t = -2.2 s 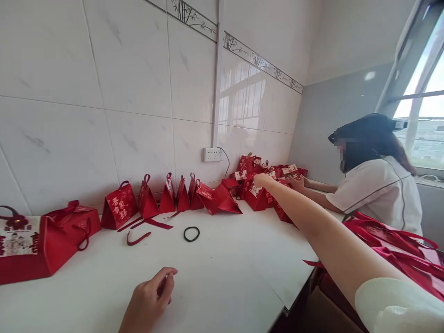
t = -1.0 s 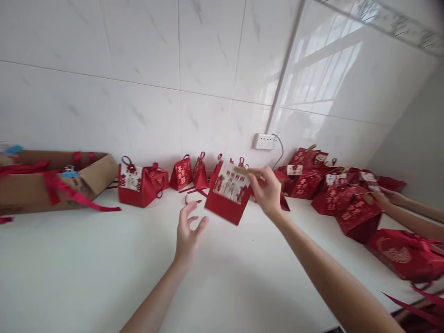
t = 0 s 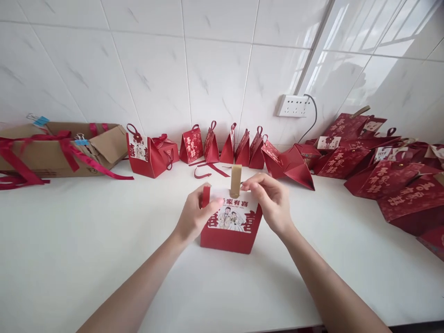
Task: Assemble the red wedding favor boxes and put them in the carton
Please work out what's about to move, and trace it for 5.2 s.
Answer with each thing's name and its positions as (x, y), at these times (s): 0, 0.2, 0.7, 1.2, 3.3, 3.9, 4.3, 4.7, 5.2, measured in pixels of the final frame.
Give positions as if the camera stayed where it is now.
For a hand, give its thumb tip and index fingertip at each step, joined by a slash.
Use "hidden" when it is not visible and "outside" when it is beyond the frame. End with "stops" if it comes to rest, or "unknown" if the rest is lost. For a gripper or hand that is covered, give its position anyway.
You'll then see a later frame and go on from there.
red favor box with wedding couple card and gold handle: (231, 222) (229, 226) (226, 229) (226, 229) (228, 224) (229, 232) (227, 228) (228, 229) (217, 212)
left hand: (222, 197)/(219, 200) (226, 200)/(223, 197) (228, 196)/(230, 203) (228, 197)/(229, 205) (229, 202)/(226, 203) (227, 203)/(225, 205) (223, 200)/(221, 204) (225, 198)/(222, 203) (203, 181)/(201, 185)
right hand: (249, 183)/(245, 189) (246, 187)/(246, 194) (238, 201)/(237, 201) (237, 198)/(237, 203) unknown

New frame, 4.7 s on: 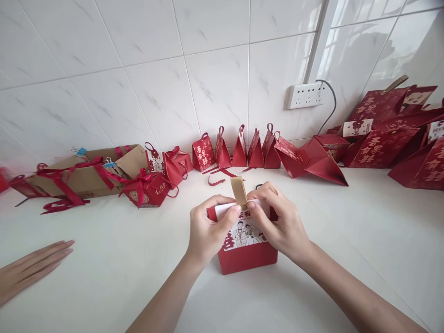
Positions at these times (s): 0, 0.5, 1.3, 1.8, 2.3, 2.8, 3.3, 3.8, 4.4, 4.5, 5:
red favor box with wedding couple card and gold handle: (244, 238) (231, 218) (242, 187) (244, 185) (236, 193) (234, 192) (252, 185) (234, 182) (227, 189) (231, 184) (221, 184)
left hand: (238, 204)/(235, 209) (213, 188)/(213, 192) (226, 192)/(226, 183) (222, 205)/(234, 190) (212, 190)/(206, 173) (227, 195)/(212, 183) (229, 196)/(227, 198) (218, 191)/(241, 193) unknown
right hand: (251, 200)/(247, 207) (240, 211)/(237, 193) (258, 180)/(251, 174) (261, 181)/(251, 185) (252, 186)/(237, 191) (258, 179)/(236, 189) (262, 185)/(259, 184) (247, 206)/(250, 176) (242, 214)/(243, 194) (248, 204)/(249, 190) (246, 197)/(256, 174)

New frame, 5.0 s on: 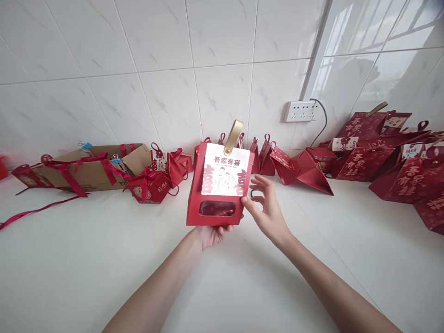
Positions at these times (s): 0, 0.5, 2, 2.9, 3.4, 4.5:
red favor box with wedding couple card and gold handle: (221, 185) (244, 177) (238, 181) (239, 183) (239, 190) (239, 191)
left hand: (225, 198)/(234, 210) (213, 188)/(230, 193) (216, 204)/(217, 188) (220, 203)/(223, 191) (188, 191)/(192, 181) (221, 204)/(215, 186)
right hand: (242, 198)/(251, 178) (263, 177)/(252, 176) (262, 185)/(250, 175) (260, 184)/(248, 177) (253, 189)/(249, 185) (254, 187)/(249, 186)

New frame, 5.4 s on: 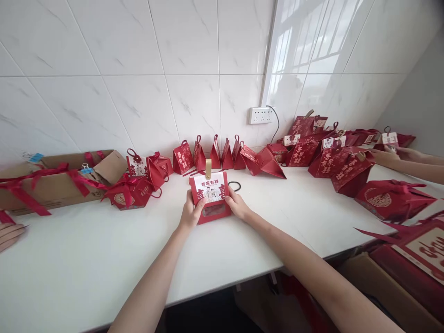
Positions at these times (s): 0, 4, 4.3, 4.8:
red favor box with wedding couple card and gold handle: (211, 196) outside hidden hidden
left hand: (205, 196)/(199, 191) (403, 317)/(424, 304) unknown

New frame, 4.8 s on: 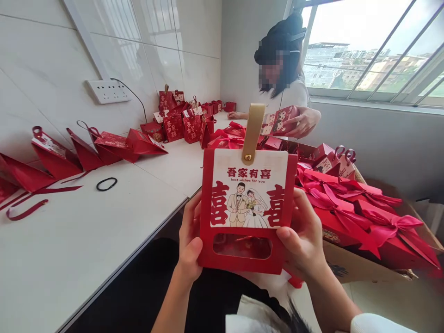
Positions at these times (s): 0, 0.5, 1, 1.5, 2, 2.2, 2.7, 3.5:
red favor box with wedding couple card and gold handle: (246, 209) (430, 125) (383, 134) (365, 109) (321, 127) (368, 112) (370, 158) (375, 151)
left hand: (199, 233)/(204, 193) (235, 209)/(243, 195) (229, 218)/(242, 206) (231, 220)/(242, 210) (230, 221)/(242, 210) (229, 221)/(242, 209) (231, 222)/(244, 210) (233, 223)/(243, 214)
right hand: (275, 227)/(272, 194) (419, 144)/outside (379, 136)/(412, 139) (374, 114)/(386, 112) (336, 129)/(343, 123) (376, 120)/(395, 115) (356, 168)/(376, 164) (390, 145)/(393, 147)

